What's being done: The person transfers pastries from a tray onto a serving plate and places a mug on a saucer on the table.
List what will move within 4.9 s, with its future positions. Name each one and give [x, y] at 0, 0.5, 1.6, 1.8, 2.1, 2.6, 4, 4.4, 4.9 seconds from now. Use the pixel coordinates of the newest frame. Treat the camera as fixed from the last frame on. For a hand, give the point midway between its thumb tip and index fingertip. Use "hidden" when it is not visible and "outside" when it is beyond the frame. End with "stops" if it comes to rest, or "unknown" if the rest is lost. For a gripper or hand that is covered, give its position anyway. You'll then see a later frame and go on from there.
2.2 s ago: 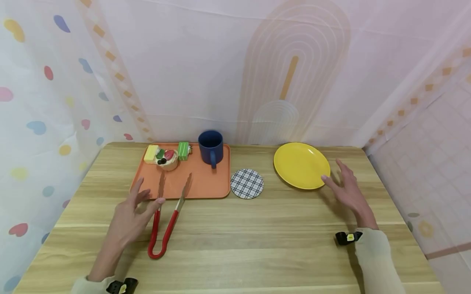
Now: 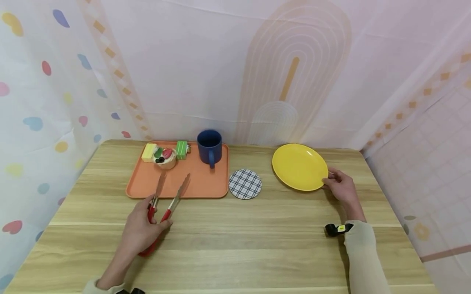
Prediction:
red-handled metal tongs: [161, 209] [159, 207] [150, 192] [147, 189] [144, 187] [143, 184] stops
left hand: [155, 207] [155, 206] [145, 188] [142, 185] [139, 182] stops

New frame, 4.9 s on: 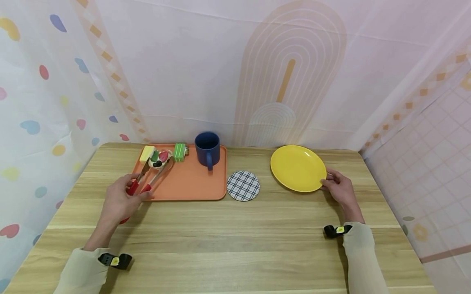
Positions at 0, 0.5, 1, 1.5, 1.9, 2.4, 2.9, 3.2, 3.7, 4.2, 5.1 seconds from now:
red-handled metal tongs: [142, 185] [142, 184] [141, 184] [142, 183] [144, 181] [148, 178] [156, 174] [162, 170] [172, 167] [184, 163] [207, 160]
round fruit tart: [160, 159] [159, 159] [160, 159] [162, 156] [165, 154] [171, 150] [180, 146] [186, 143] [197, 139] [208, 137] [231, 135]
left hand: [138, 183] [137, 183] [136, 184] [137, 182] [139, 180] [144, 177] [152, 173] [157, 170] [168, 166] [178, 163] [201, 158]

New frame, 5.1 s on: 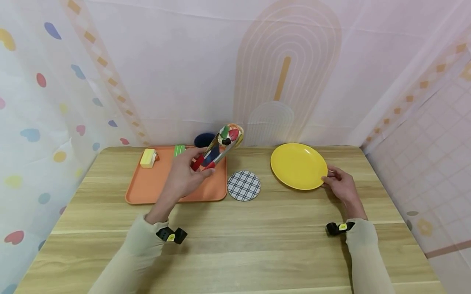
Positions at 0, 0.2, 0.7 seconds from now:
red-handled metal tongs: [207, 161] [212, 161] [224, 161]
round fruit tart: [230, 136] [235, 136] [247, 137]
left hand: [201, 159] [205, 159] [217, 160]

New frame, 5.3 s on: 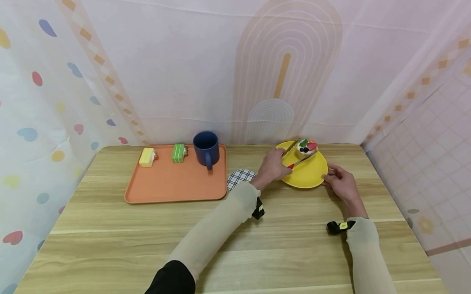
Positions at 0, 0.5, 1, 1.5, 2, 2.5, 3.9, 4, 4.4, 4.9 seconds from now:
red-handled metal tongs: [286, 162] [284, 163] [280, 165] [275, 167] [269, 170] [259, 171] [233, 175] [230, 175] [220, 180] [204, 183]
left hand: [278, 161] [276, 161] [273, 163] [268, 166] [262, 167] [252, 168] [226, 172] [223, 172] [212, 177] [198, 179]

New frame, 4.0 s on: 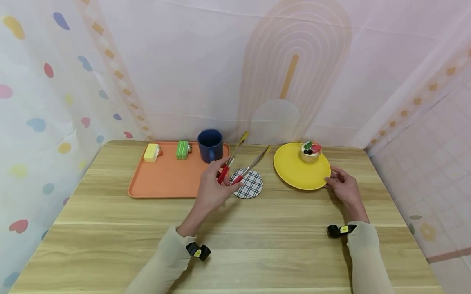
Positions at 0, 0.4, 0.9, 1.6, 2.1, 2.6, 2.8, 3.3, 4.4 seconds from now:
red-handled metal tongs: [233, 173] [223, 178] [208, 180] [186, 179] [173, 176] [160, 173] [156, 172] [147, 172] [143, 175]
left hand: [226, 170] [216, 175] [201, 176] [180, 175] [166, 173] [154, 169] [149, 169] [140, 169] [136, 173]

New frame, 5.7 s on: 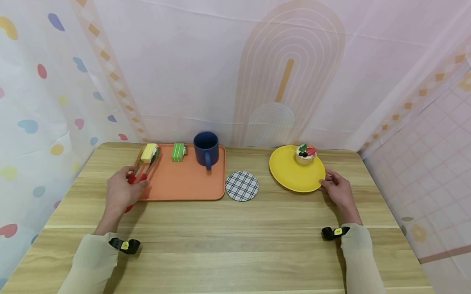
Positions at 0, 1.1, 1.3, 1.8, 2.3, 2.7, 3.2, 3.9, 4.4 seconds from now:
red-handled metal tongs: [138, 176] [150, 172] [152, 171] [155, 169] [161, 166] [167, 164] [177, 162] [194, 160] [206, 160]
yellow cake slice: [149, 153] [164, 146] [165, 145] [170, 141] [176, 137] [183, 135] [194, 133] [213, 132] [225, 134]
left hand: [133, 174] [146, 170] [147, 169] [151, 168] [157, 165] [162, 162] [172, 160] [189, 158] [200, 158]

